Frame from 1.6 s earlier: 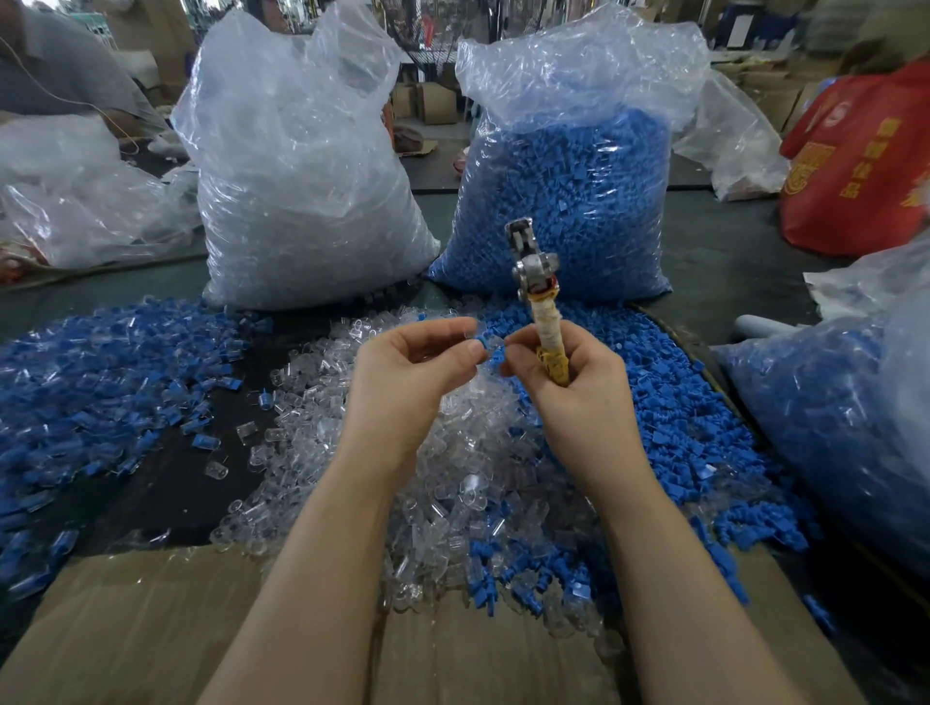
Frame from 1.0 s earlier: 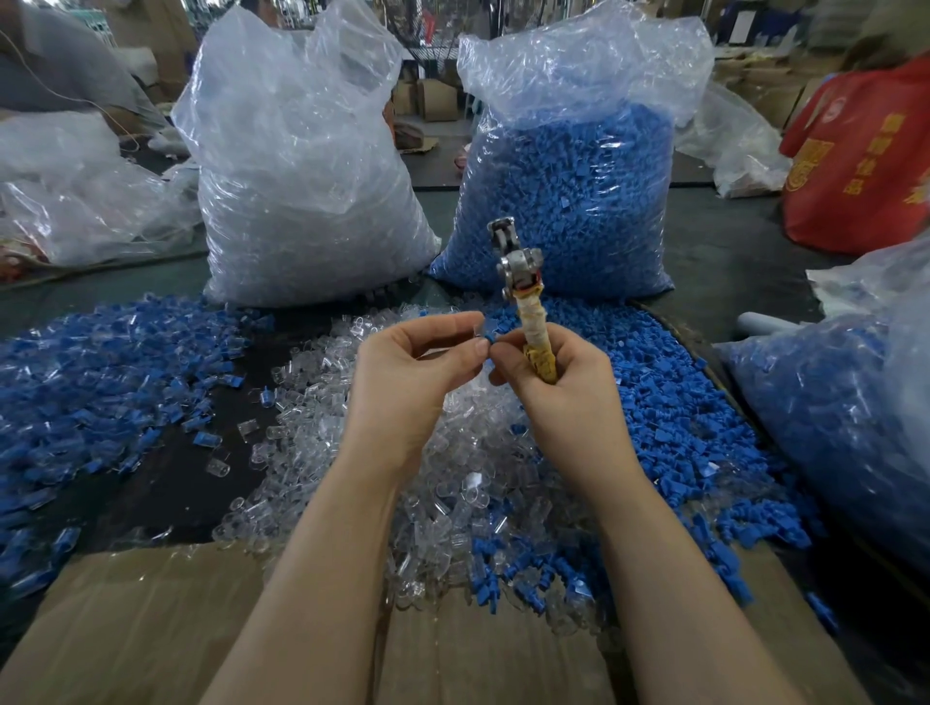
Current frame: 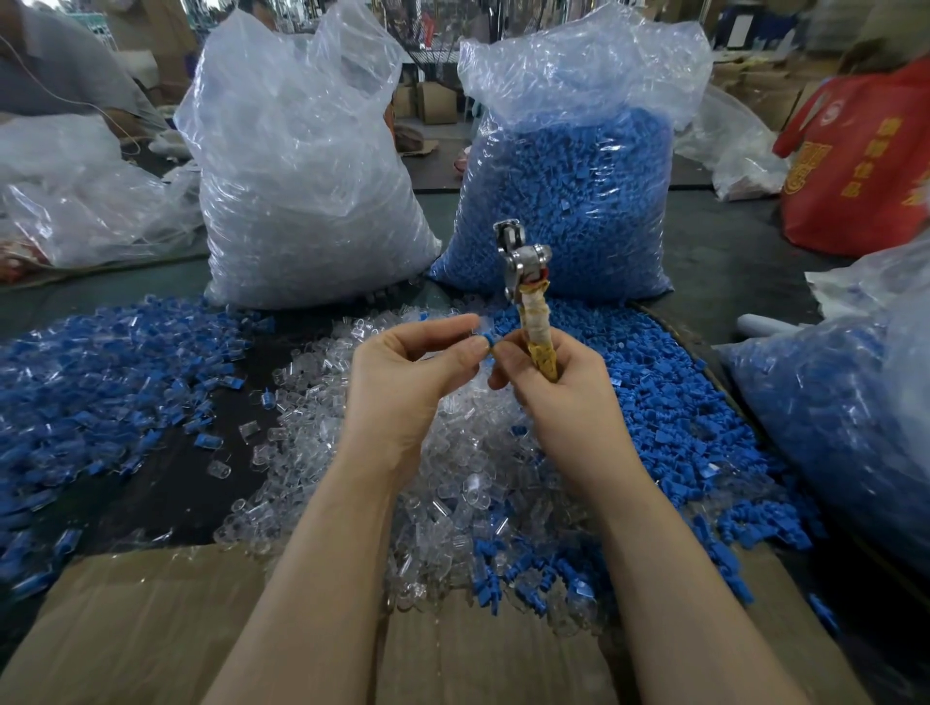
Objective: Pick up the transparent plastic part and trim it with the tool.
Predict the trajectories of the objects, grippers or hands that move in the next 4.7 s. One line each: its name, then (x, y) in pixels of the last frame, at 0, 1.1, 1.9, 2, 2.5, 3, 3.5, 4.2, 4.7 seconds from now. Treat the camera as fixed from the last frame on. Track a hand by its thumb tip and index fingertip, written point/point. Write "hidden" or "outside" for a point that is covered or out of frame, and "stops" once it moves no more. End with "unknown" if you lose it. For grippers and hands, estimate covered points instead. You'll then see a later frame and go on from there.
pliers with taped yellow handle: (532, 294) (491, 343) (534, 294) (535, 294) (534, 290) (501, 338) (496, 342) (495, 348) (543, 323)
small transparent plastic part: (484, 331) (442, 302) (489, 330) (491, 331) (493, 328) (453, 300) (448, 300) (449, 303) (435, 306)
left hand: (485, 347)/(479, 322) (445, 320)/(428, 301) (500, 343)/(493, 318) (501, 344)/(494, 317) (496, 341)/(492, 318) (461, 314)/(448, 303) (451, 313)/(442, 301) (451, 318)/(445, 304) (435, 321)/(428, 303)
right hand: (497, 341)/(495, 360) (495, 414)/(507, 394) (507, 337)/(512, 356) (509, 337)/(516, 358) (505, 338)/(508, 356) (496, 410)/(499, 394) (498, 415)/(504, 391) (515, 413)/(514, 402) (544, 385)/(547, 377)

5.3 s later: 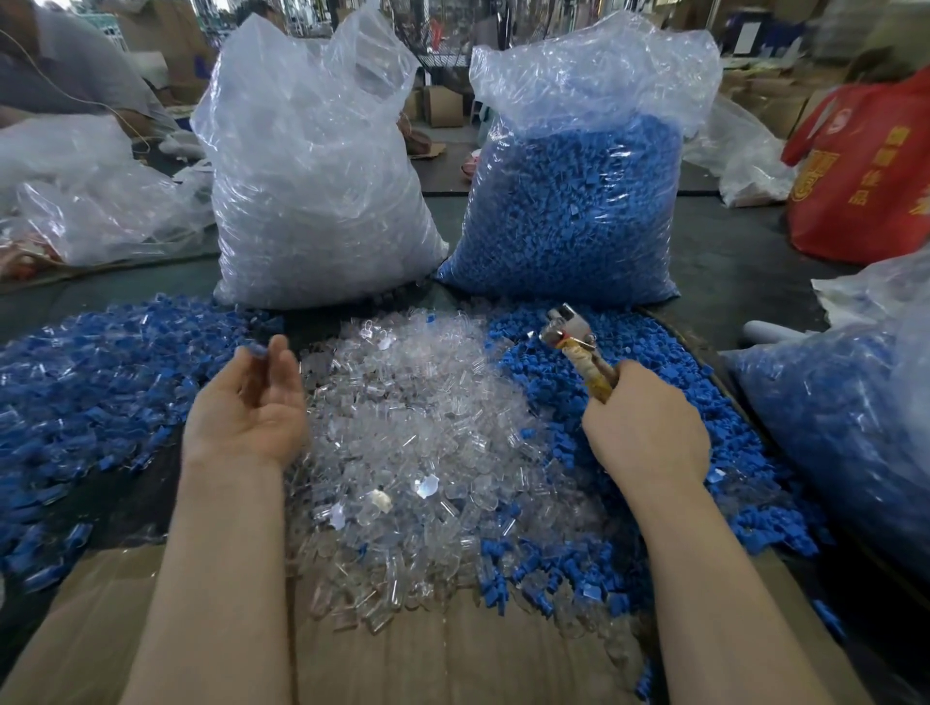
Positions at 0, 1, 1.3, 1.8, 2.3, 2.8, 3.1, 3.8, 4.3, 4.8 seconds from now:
pliers with taped yellow handle: (577, 350) (559, 383) (554, 383) (557, 356) (574, 308) (570, 303) (571, 305) (565, 304) (557, 304) (543, 308)
small transparent plastic part: hidden hidden hidden hidden (484, 356) (492, 353) (501, 349) (508, 341) (509, 332) (498, 336)
left hand: (252, 345)/(260, 342) (438, 401)/(430, 375) (447, 406)/(435, 370) (440, 360)/(442, 365) (499, 376)/(478, 347) (487, 350)/(484, 341) (496, 345)/(494, 343) (507, 354)/(502, 334) (509, 354)/(504, 327) (508, 351)/(500, 323)
right hand: (599, 387)/(611, 388) (595, 418)/(606, 408) (596, 419)/(603, 415) (589, 395)/(599, 391) (560, 360)/(558, 358) (525, 349)/(536, 355) (519, 350)/(528, 352) (521, 340)/(533, 348) (517, 343)/(525, 351) (517, 346)/(515, 355)

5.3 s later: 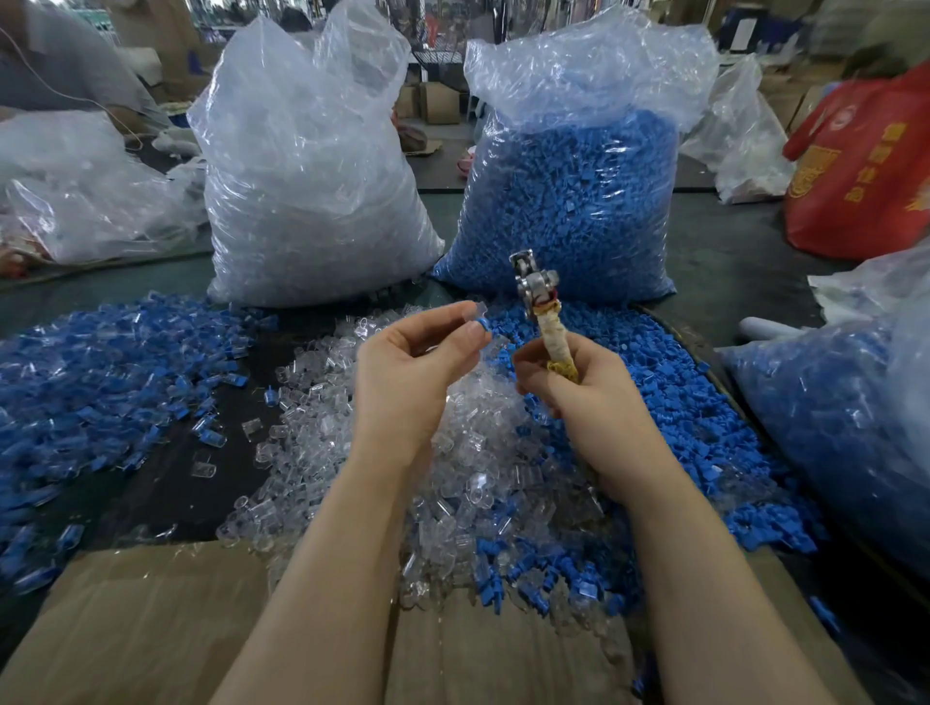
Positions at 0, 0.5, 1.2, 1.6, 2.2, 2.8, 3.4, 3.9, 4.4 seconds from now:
pliers with taped yellow handle: (546, 313) (508, 350) (503, 359) (498, 356) (564, 359) (555, 382) (560, 368) (556, 335) (560, 325)
small transparent plastic part: (478, 313) (458, 302) (461, 310) (428, 306) hidden hidden hidden hidden hidden
left hand: (483, 331)/(477, 309) (458, 320)/(450, 300) (456, 325)/(453, 307) (429, 321)/(422, 303) (195, 374)/(219, 376) (455, 401)/(440, 370) (448, 394)/(444, 388) (435, 386)/(441, 392) (434, 376)/(443, 365)
right hand: (515, 366)/(514, 364) (499, 403)/(509, 394) (524, 412)/(511, 397) (514, 410)/(519, 398) (586, 393)/(599, 359) (586, 415)/(600, 409) (594, 399)/(604, 400) (559, 370)/(573, 365) (548, 358)/(556, 357)

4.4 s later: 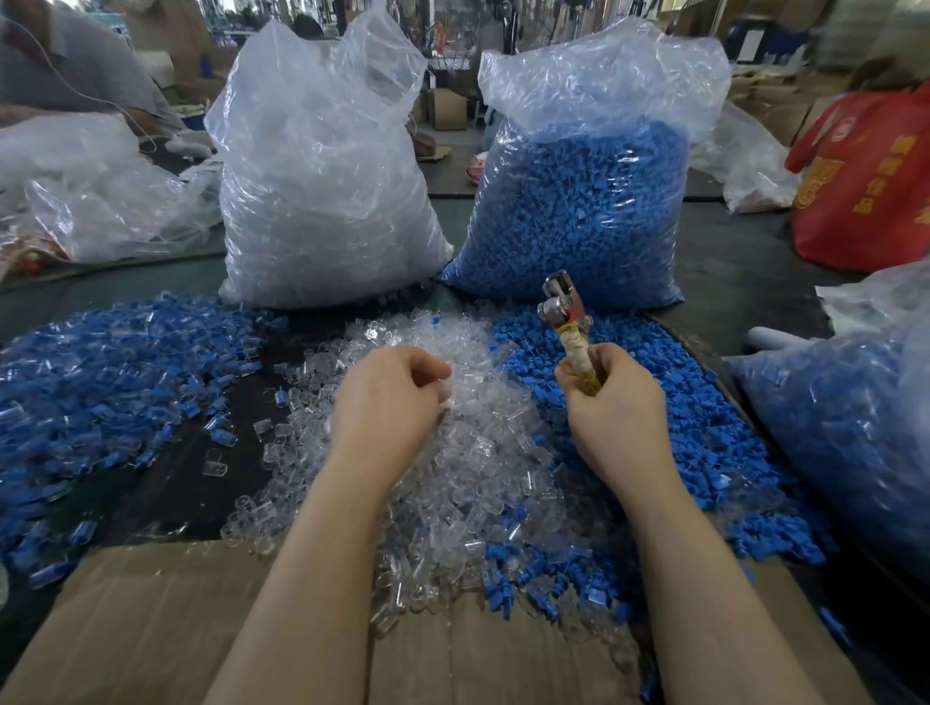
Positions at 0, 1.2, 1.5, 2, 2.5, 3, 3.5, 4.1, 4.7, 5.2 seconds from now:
pliers with taped yellow handle: (571, 331) (589, 310) (594, 308) (583, 309) (569, 314) (561, 315) (551, 330) (530, 360) (528, 364) (519, 370)
small transparent plastic part: hidden (518, 352) (517, 346) (516, 340) (518, 341) (515, 338) (487, 321) (481, 315) (485, 318) (477, 323)
left hand: (445, 380)/(454, 369) (514, 364)/(515, 342) (516, 363)/(513, 339) (524, 359)/(521, 335) (529, 353)/(524, 326) (516, 349)/(516, 326) (496, 336)/(483, 310) (485, 333)/(478, 304) (485, 334)/(477, 304) (473, 340)/(474, 307)
right hand: (558, 364)/(567, 363) (541, 342)/(545, 350) (543, 342)/(545, 350) (539, 338)/(539, 350) (532, 344)/(535, 352) (524, 344)/(526, 353) (528, 374)/(526, 374) (517, 399)/(529, 392) (543, 411)/(536, 401) (534, 416)/(534, 406)

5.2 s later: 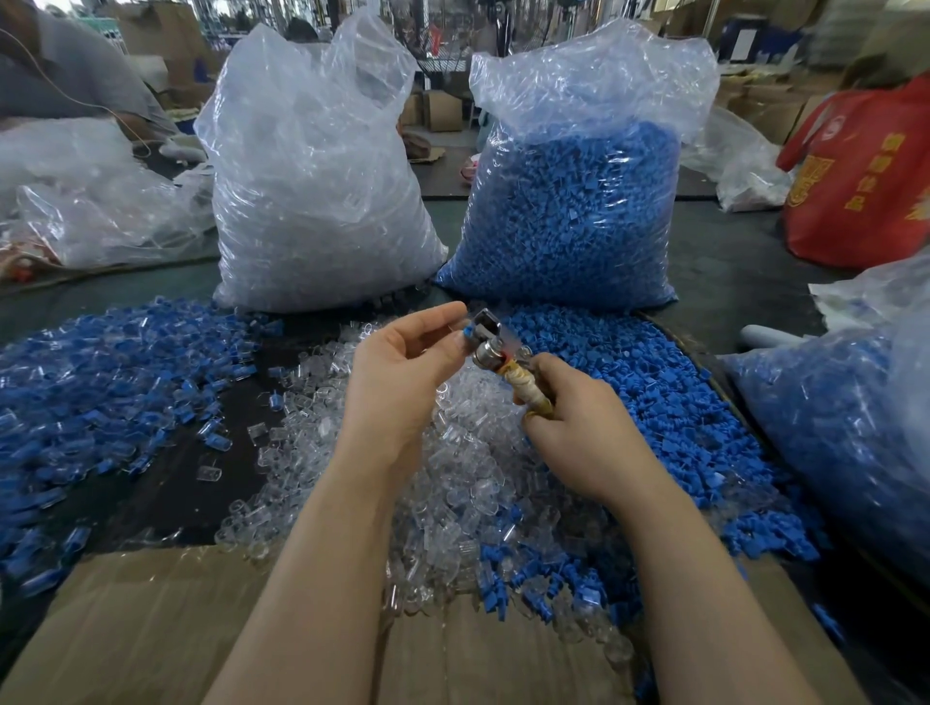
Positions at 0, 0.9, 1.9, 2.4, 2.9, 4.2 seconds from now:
pliers with taped yellow handle: (511, 371) (565, 368) (569, 365) (567, 337) (547, 346) (550, 325)
left hand: (466, 341)/(466, 309) (211, 366)/(240, 364) (440, 382)/(442, 375) (435, 390)/(422, 379) (444, 386)/(439, 391) (511, 384)/(493, 350)
right hand: (527, 416)/(527, 407) (585, 403)/(598, 400) (586, 398)/(605, 394) (547, 368)/(569, 374) (543, 379)/(544, 379) (512, 366)/(525, 361)

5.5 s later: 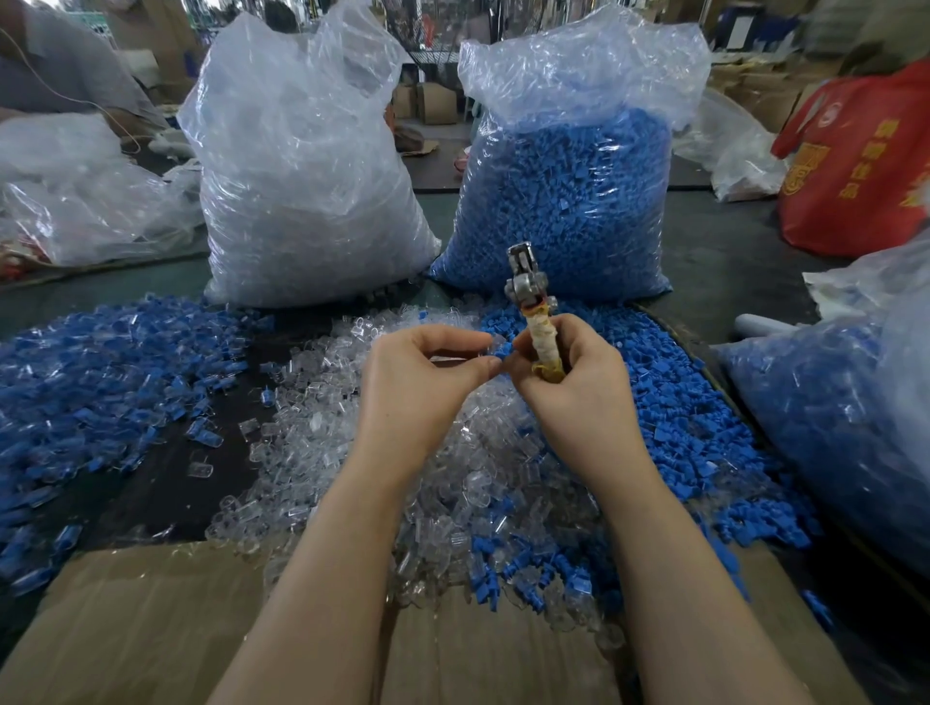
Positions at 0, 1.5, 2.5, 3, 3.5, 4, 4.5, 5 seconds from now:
pliers with taped yellow handle: (536, 313) (507, 360) (507, 368) (519, 361) (514, 366) (508, 364) (489, 350) (576, 362)
small transparent plastic part: (490, 350) (464, 319) (466, 322) (294, 332) hidden hidden hidden hidden
left hand: (503, 360)/(496, 340) (464, 332)/(455, 309) (466, 340)/(458, 313) (297, 334)/(305, 328) (285, 337)/(298, 335) (502, 332)/(499, 353) (477, 323)/(473, 329) (439, 396)/(406, 379)
right hand: (505, 355)/(518, 352) (500, 399)/(504, 383) (520, 406)/(511, 398) (528, 402)/(531, 393) (524, 402)/(526, 388) (523, 400)/(530, 380) (529, 399)/(527, 352) (608, 410)/(635, 393)

